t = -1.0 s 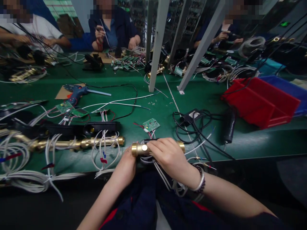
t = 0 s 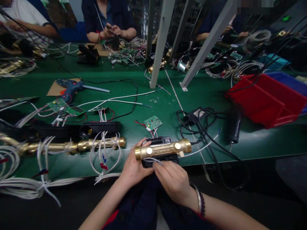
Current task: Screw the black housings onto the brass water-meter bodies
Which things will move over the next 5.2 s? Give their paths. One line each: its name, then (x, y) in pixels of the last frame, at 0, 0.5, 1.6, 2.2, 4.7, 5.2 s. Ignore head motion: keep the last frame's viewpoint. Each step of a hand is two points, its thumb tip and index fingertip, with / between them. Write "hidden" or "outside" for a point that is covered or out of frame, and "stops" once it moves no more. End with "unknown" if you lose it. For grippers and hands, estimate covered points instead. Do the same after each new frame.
right hand: (158, 169)/(153, 166) (159, 169)/(156, 169) (167, 171)/(162, 165) (162, 166)/(154, 166) (266, 91)/(266, 91) outside/(303, 84)

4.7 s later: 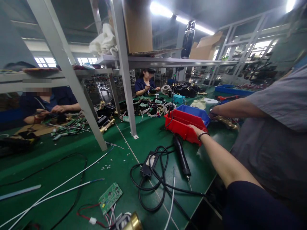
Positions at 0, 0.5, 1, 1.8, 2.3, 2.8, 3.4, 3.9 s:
bunch of small black plastic clips: hidden (196, 115) (135, 148) (117, 166) (118, 164) stops
right hand: (183, 123)/(184, 122) (192, 113)/(192, 116) (129, 148)/(129, 149) (108, 187)/(109, 176) outside outside outside outside

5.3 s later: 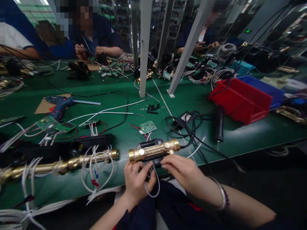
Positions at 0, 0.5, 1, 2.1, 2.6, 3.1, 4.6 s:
black electric screwdriver: (219, 124) (219, 124) (219, 124) (219, 124) (219, 124) (219, 124) outside
right hand: (166, 162)/(162, 164) (157, 165)/(154, 167) (157, 161)/(154, 166) (158, 171)/(151, 160) (159, 172)/(152, 160) (159, 174)/(152, 160) (264, 151)/(277, 129)

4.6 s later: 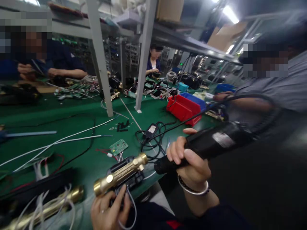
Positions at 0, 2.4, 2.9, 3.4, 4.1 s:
black electric screwdriver: (206, 146) (159, 164) (166, 168) (174, 172) (168, 167)
left hand: (122, 193)/(124, 187) (110, 132)/(107, 131) (112, 128)/(112, 128) (122, 203)/(121, 199) (122, 195)/(122, 190)
right hand: (183, 149)/(186, 133) (132, 184)/(131, 165) (137, 182)/(136, 166) (142, 182)/(146, 164) (142, 176)/(146, 159)

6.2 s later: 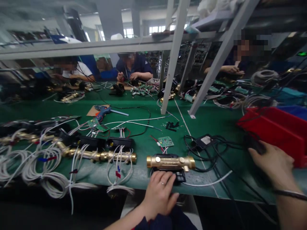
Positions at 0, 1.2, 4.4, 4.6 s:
brass water meter with black housing: (170, 165) (166, 156) hidden hidden
black electric screwdriver: (257, 147) (267, 164) hidden hidden
blue hot glue gun: (103, 112) (103, 112) hidden (37, 115)
left hand: (178, 193)/(177, 175) (152, 148)/(154, 144) (22, 120)/(22, 121) (33, 122)/(33, 122)
right hand: (246, 142)/(255, 147) (184, 157)/(183, 148) unknown

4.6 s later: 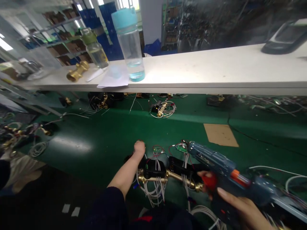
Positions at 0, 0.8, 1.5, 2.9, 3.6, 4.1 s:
blue hot glue gun: (230, 176) (164, 161) (165, 160) (167, 157) (173, 161) (198, 173)
green circuit board with display: (143, 146) (137, 145) (137, 145) (137, 145) (137, 143) (139, 142)
left hand: (147, 143)/(144, 142) (133, 144)/(133, 147) (133, 144)/(133, 147) (133, 144)/(133, 147) (134, 140)/(134, 144) (137, 140)/(136, 141)
right hand: (216, 186)/(212, 190) (153, 166)/(155, 165) (155, 163)/(157, 163) (156, 161)/(158, 161) (163, 164)/(164, 165) (187, 173)/(184, 173)

